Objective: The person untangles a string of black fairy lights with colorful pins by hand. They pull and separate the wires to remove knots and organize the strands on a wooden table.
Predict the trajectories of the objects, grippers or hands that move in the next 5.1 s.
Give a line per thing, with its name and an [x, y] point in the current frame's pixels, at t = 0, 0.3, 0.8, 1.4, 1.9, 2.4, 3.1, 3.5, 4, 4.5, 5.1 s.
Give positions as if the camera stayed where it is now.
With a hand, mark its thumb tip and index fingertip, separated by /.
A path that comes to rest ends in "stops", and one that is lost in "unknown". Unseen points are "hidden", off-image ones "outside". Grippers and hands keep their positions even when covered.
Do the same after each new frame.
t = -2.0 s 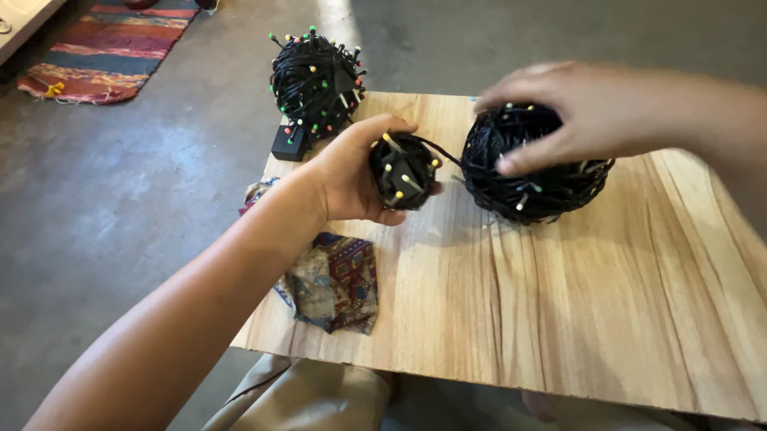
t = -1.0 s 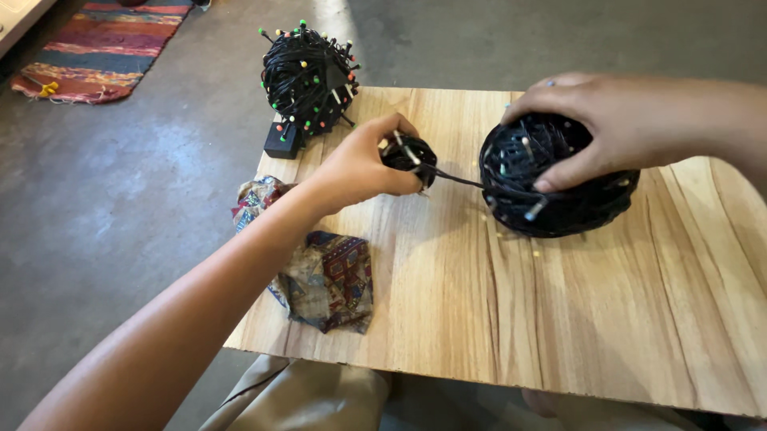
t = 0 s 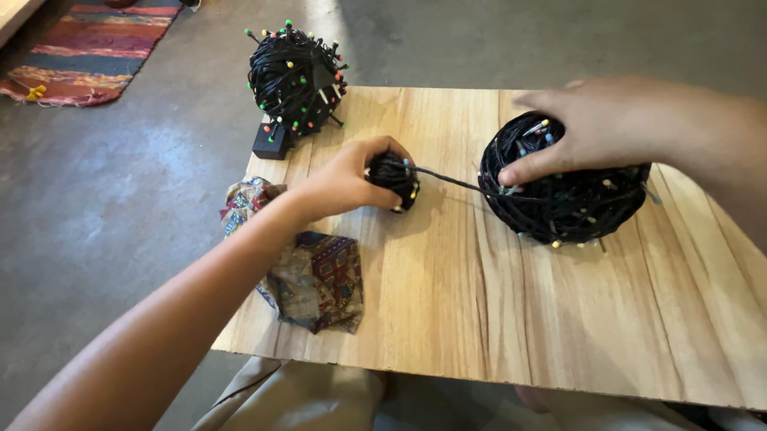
large ball of black fairy lights: [566, 177] [600, 179] [609, 179] [602, 170] [602, 175] [602, 175] [653, 187] [669, 194] [681, 192] [680, 193] [699, 176]
small wound bundle of black fairy lights: [392, 181] [384, 177] [360, 163] [436, 119] [465, 227] [374, 198] [376, 182] [381, 189] [402, 188] [383, 167] [390, 204]
left hand: [400, 204]/[408, 166] [383, 204]/[397, 156] [371, 188]/[377, 130] [457, 142]/[473, 67] [456, 281]/[514, 223] [363, 219]/[400, 188] [370, 211]/[381, 174] [376, 206]/[387, 145] [385, 198]/[409, 142] [359, 144]/[390, 136] [389, 229]/[407, 175]
right hand: [519, 181]/[527, 102] [612, 198]/[544, 161] [550, 176]/[568, 104] [686, 177]/[665, 153] [689, 216]/[676, 197] [710, 166]/[698, 123] [620, 195]/[601, 116] [690, 231]/[613, 149] [654, 215]/[626, 138] [659, 217]/[619, 143] [695, 199]/[665, 102]

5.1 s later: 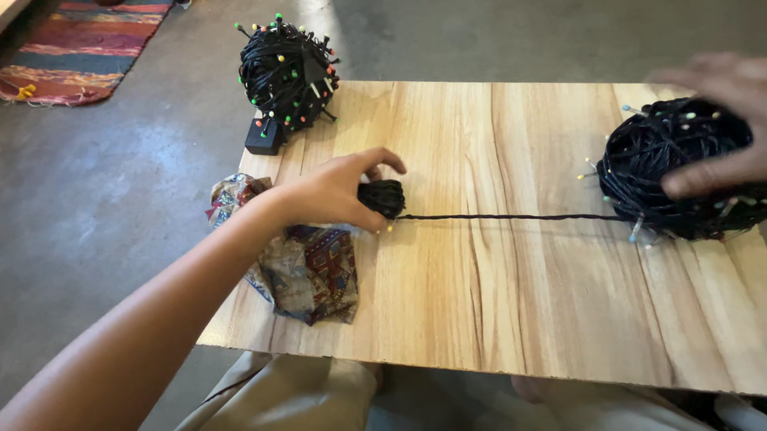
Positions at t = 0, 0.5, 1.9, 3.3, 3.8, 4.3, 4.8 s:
large ball of black fairy lights: [686, 169] [680, 175] [674, 169] [672, 177] [676, 175] stops
small wound bundle of black fairy lights: [380, 199] [385, 189] [470, 215] [556, 248] [546, 239] [488, 201] [432, 149]
left hand: [379, 225]/[397, 170] [380, 216]/[395, 165] [464, 233]/[499, 201] [564, 285]/[550, 183] [515, 220]/[554, 179] [490, 225]/[503, 191] [425, 123]/[461, 110]
right hand: [683, 192]/[652, 95] [679, 206]/[647, 104] [685, 186]/[665, 106] [670, 197]/[656, 108] [675, 187]/[659, 88] [659, 186]/[679, 102] [680, 190]/[670, 98]

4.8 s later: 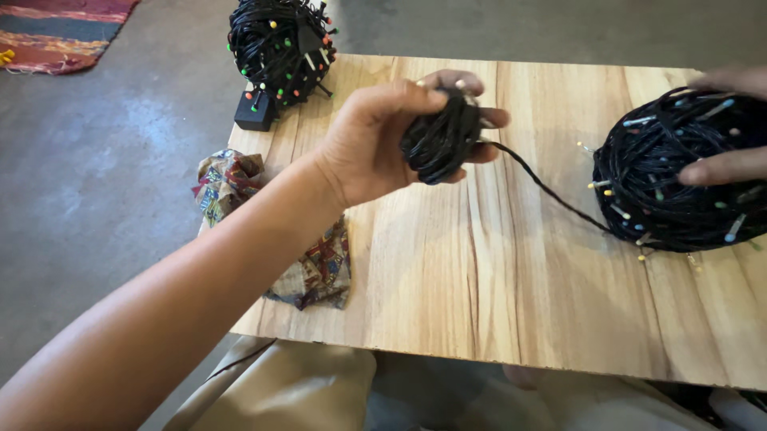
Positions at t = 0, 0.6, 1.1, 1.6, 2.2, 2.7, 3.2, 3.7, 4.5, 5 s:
large ball of black fairy lights: [683, 169] [674, 167] [651, 172] [644, 185] [645, 187] [630, 177] [618, 171] [528, 143] [526, 146] [522, 117]
small wound bundle of black fairy lights: [441, 134] [552, 129] [592, 109] [597, 79] outside [707, 95] [706, 142] [681, 187] [597, 253] [594, 207]
left hand: [436, 105]/[473, 94] [586, 125]/[598, 61] [644, 109]/[632, 81] [620, 70]/[598, 1] [627, 86]/[631, 80] [621, 97]/[610, 57] [646, 232]/[716, 131] [516, 156]/[500, 63] [491, 194]/[610, 75] [569, 150]/[512, 32]
right hand: [687, 189]/[684, 92] [684, 167]/[679, 77] [699, 172]/[669, 73] [632, 156]/[631, 8] [603, 17]/outside [673, 88]/[660, 86] [672, 141]/[655, 132] [629, 198]/[632, 198] [552, 282]/[576, 261] [571, 201]/[571, 192]

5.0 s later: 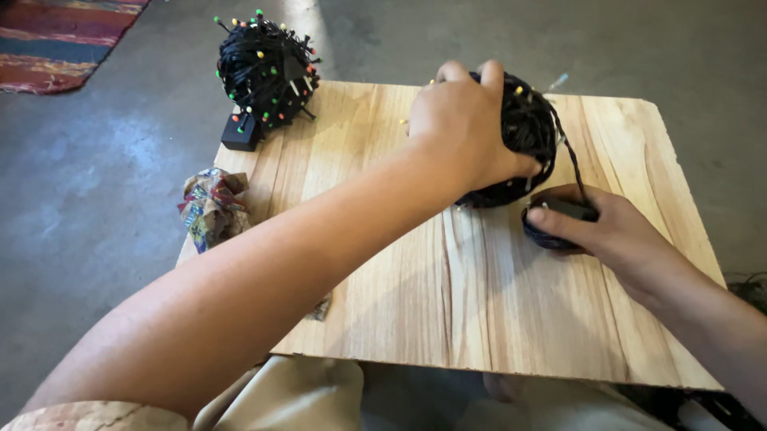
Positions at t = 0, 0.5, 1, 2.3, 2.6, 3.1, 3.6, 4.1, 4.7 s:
large ball of black fairy lights: [491, 140] [497, 137] [509, 148] [486, 164] [494, 157] [499, 170] [496, 159] [495, 185] [490, 182]
small wound bundle of black fairy lights: [560, 223] [584, 252] [569, 242] [544, 279] [479, 295] [447, 280] [357, 218] [363, 99] [461, 64]
left hand: [534, 171]/[480, 65] [480, 180]/[495, 57] [513, 211]/[434, 110] [452, 216]/[526, 90] [516, 200]/[527, 76] [466, 234]/[483, 240] [363, 199]/[366, 185] [371, 81]/[369, 77] [457, 45]/[454, 67]
right hand: [539, 217]/[540, 208] [569, 227]/[582, 188] [535, 263]/[562, 218] [529, 295]/[541, 258] [493, 309]/[482, 288] [470, 318]/[462, 261] [483, 172]/[485, 90] [505, 217]/[464, 136] [465, 79]/[466, 57]

